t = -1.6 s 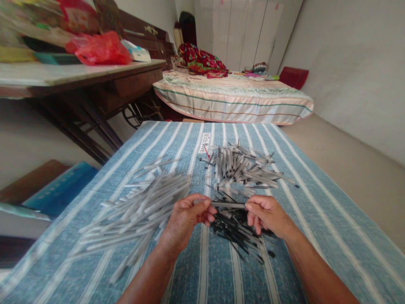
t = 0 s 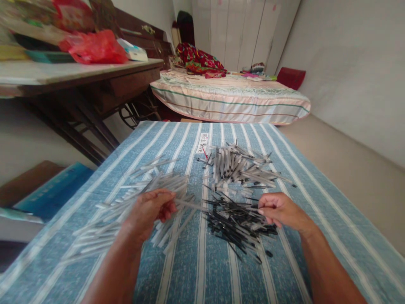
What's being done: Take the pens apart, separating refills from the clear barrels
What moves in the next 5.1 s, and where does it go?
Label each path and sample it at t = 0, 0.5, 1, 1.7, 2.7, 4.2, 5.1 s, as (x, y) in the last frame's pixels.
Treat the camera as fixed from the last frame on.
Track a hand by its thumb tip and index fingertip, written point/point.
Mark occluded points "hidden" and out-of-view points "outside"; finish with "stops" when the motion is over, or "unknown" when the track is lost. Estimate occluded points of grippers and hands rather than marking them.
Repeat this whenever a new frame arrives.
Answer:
clear pen barrel: hidden hidden (234, 193) (221, 219) (219, 226) (218, 224) (217, 223)
left hand: (179, 196)/(175, 203) (172, 196)/(162, 192) unknown
right hand: (258, 210)/(262, 214) (267, 189)/(266, 186) (248, 204)/(246, 205) (246, 204)/(248, 220) (241, 216)/(242, 220) (240, 213)/(241, 218) (245, 214)/(244, 210)

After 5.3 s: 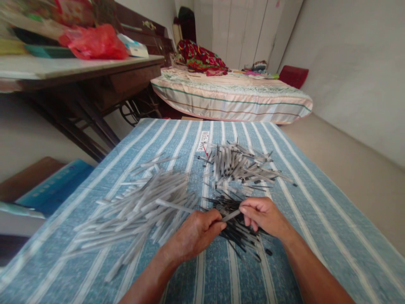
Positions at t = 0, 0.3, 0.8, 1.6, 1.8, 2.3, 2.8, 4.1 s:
clear pen barrel: (218, 223) (207, 218) (179, 205) (174, 201) (173, 210) stops
black pen refill: (240, 210) (238, 206) (256, 187) hidden hidden hidden hidden hidden
clear pen with black refill: hidden hidden hidden (251, 176) (224, 191) (217, 234) (222, 235) (221, 235)
left hand: (223, 225)/(219, 233) (215, 223)/(209, 231) (180, 201)/(175, 209) (186, 201)/(182, 203) (205, 199)/(204, 201) (229, 225)/(225, 237) (230, 236)/(214, 250) (230, 236)/(215, 249)
right hand: (241, 210)/(242, 217) (250, 202)/(252, 209) (267, 186)/(266, 191) (261, 186)/(261, 187) (244, 202)/(245, 203) (240, 214)/(242, 221) (241, 217)/(242, 227) (240, 222)/(238, 219)

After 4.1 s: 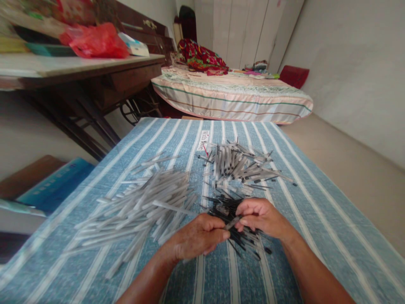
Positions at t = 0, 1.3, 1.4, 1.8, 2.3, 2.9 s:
clear pen with black refill: (220, 233) (215, 242) (215, 243) (214, 238) (213, 233) (224, 209)
left hand: (229, 234)/(214, 247) (228, 235)/(231, 252) (228, 235)/(231, 252) (228, 236)/(227, 247) (226, 229)/(227, 241) (221, 213)/(218, 224)
right hand: (239, 221)/(237, 218) (242, 223)/(243, 226) (243, 224)/(243, 226) (240, 220)/(242, 226) (242, 215)/(237, 211) (246, 203)/(249, 211)

